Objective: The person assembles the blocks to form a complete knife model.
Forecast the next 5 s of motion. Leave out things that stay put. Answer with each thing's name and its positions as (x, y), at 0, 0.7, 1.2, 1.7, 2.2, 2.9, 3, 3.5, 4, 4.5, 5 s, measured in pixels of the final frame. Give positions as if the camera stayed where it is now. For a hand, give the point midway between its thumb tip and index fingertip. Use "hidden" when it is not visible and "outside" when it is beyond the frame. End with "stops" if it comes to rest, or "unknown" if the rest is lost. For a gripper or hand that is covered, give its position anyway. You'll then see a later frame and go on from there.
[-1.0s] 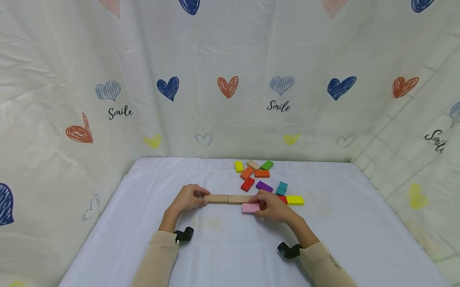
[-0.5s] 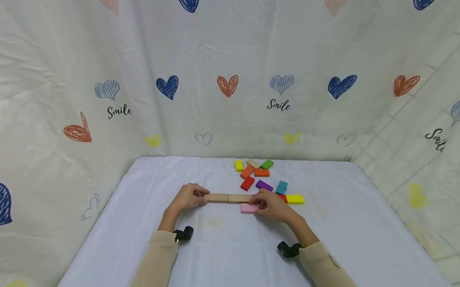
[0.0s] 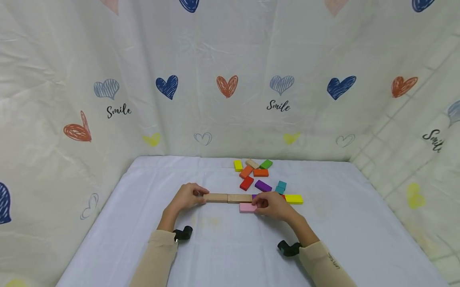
purple rectangular block: (263, 186) (263, 186) (263, 186) (263, 186) (263, 186) (263, 186) (263, 186) (266, 181) (269, 184) (271, 198) (269, 205)
right hand: (259, 209) (257, 208) (256, 208) (261, 202) (278, 187) (270, 187) (270, 187) (272, 182) (275, 186) (277, 200) (274, 208)

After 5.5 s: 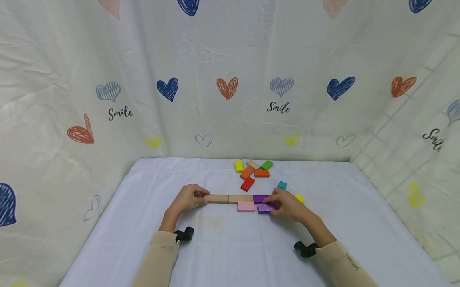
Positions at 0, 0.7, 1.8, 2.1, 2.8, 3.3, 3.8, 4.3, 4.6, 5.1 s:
orange rectangular block: (262, 173) (262, 173) (262, 173) (262, 173) (262, 173) (262, 174) (263, 173) (269, 178) (276, 187) (283, 202)
right hand: (272, 209) (275, 210) (273, 208) (273, 207) (274, 175) (270, 175) (271, 175) (278, 181) (286, 189) (293, 203)

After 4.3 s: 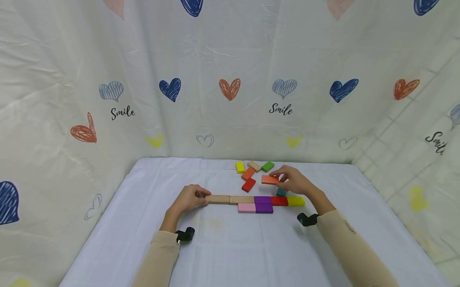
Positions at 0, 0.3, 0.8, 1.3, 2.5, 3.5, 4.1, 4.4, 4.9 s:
orange rectangular block: (270, 179) (277, 188) (284, 203) (283, 211) stops
small teal square block: (281, 193) (281, 193) (281, 193) (281, 193) (281, 193) (281, 193) (279, 192) (276, 188) (283, 182)
right hand: (279, 182) (287, 190) (294, 205) (293, 212) (291, 211) (292, 188) (285, 193) (283, 189) (290, 184)

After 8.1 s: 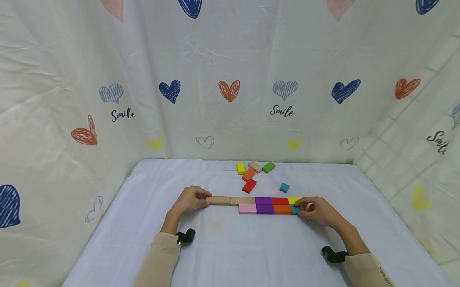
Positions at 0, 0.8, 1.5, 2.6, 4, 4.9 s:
red rectangular block: (249, 186) (249, 186) (249, 186) (251, 183) (259, 202) (248, 214)
right hand: (302, 211) (272, 184) (256, 184) (260, 184) (268, 203) (257, 215)

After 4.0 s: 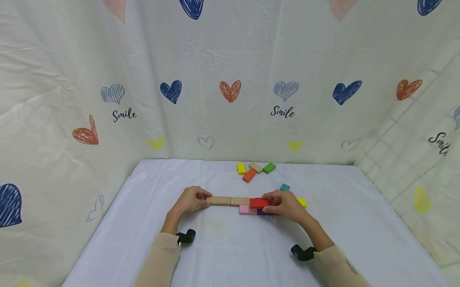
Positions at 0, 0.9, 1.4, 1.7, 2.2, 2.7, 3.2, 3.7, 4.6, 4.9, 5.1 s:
red rectangular block: (259, 203) (248, 215) stops
right hand: (268, 204) (257, 217) (258, 220) (259, 221) (258, 221) (259, 221) (260, 221) (260, 220) (277, 172) (278, 167) (277, 167)

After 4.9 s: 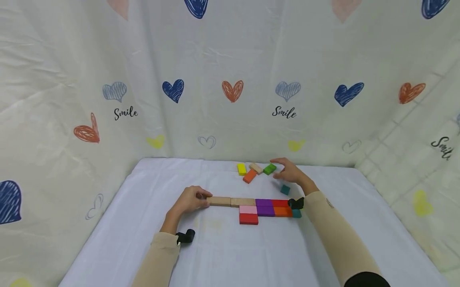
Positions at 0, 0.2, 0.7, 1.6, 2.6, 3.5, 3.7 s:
green rectangular block: (270, 169) (270, 169) (270, 170) (276, 174) (273, 202) (269, 220) (269, 220)
right hand: (278, 168) (278, 168) (276, 167) (283, 175) (279, 203) (275, 221) (275, 222)

